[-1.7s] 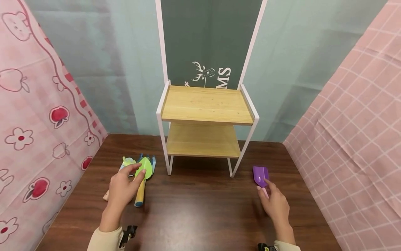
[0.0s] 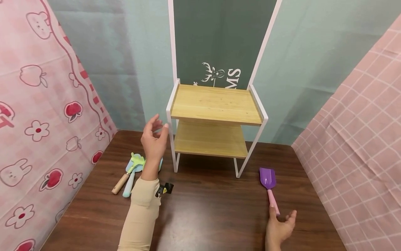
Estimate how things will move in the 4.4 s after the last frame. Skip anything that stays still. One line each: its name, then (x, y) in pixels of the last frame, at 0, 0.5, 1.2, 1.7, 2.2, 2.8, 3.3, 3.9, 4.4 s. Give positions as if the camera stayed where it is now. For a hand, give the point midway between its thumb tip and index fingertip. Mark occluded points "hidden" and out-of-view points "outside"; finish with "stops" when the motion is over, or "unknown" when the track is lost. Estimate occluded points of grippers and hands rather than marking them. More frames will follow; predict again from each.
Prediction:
purple toy shovel with pink handle: (269, 189) (269, 189) (269, 189) (270, 189) (271, 189) (268, 189) (268, 184) (282, 173) (282, 169)
left hand: (165, 120) (168, 116) (175, 114) stops
right hand: (292, 212) (287, 215) (281, 214) (283, 208) (284, 207) (282, 208) (281, 204) (296, 195) (297, 191)

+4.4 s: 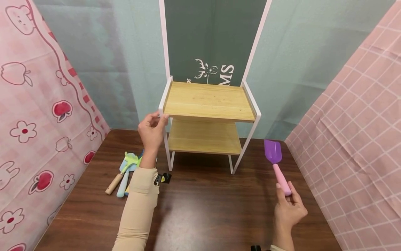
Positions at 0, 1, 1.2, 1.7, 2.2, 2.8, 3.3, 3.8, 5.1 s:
purple toy shovel with pink handle: (275, 165) (274, 148) (276, 143) (276, 134) (276, 124) (270, 114) (260, 108) (246, 104) (210, 97)
right hand: (289, 186) (290, 172) (292, 168) (292, 158) (292, 148) (287, 136) (279, 130) (265, 124) (227, 106)

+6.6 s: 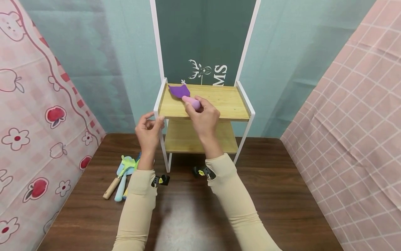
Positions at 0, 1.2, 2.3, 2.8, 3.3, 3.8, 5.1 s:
right hand: (194, 99) (174, 108) (178, 110) (180, 119) (186, 130) (203, 125) (245, 110)

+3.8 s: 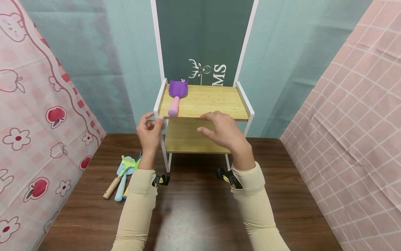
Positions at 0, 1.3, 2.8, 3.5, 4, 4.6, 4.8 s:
left hand: (161, 115) (162, 114) (161, 114) (161, 113) (160, 117) (160, 136) (162, 143)
right hand: (203, 124) (244, 109) (253, 112) stops

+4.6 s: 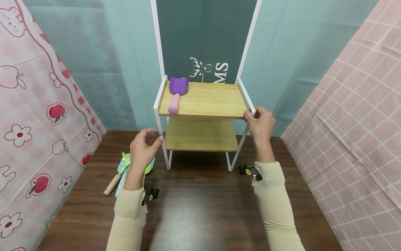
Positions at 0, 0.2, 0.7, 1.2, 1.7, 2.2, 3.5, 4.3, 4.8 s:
left hand: (160, 134) (162, 141) (166, 160) (160, 171) (157, 180) (141, 182) (142, 191) (137, 190) (134, 190)

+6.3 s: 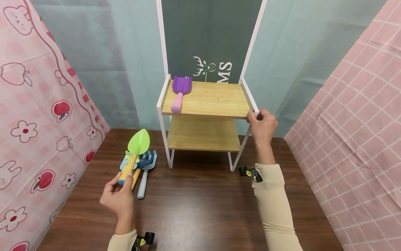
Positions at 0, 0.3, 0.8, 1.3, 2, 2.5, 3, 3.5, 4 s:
green toy trowel with yellow handle: (134, 156) (134, 151) (135, 141) (136, 128) (144, 109) (156, 102) (169, 99) (182, 100) (193, 100)
left hand: (125, 173) (124, 171) (124, 162) (126, 151) (135, 133) (148, 124) (162, 119) (176, 118) (189, 115)

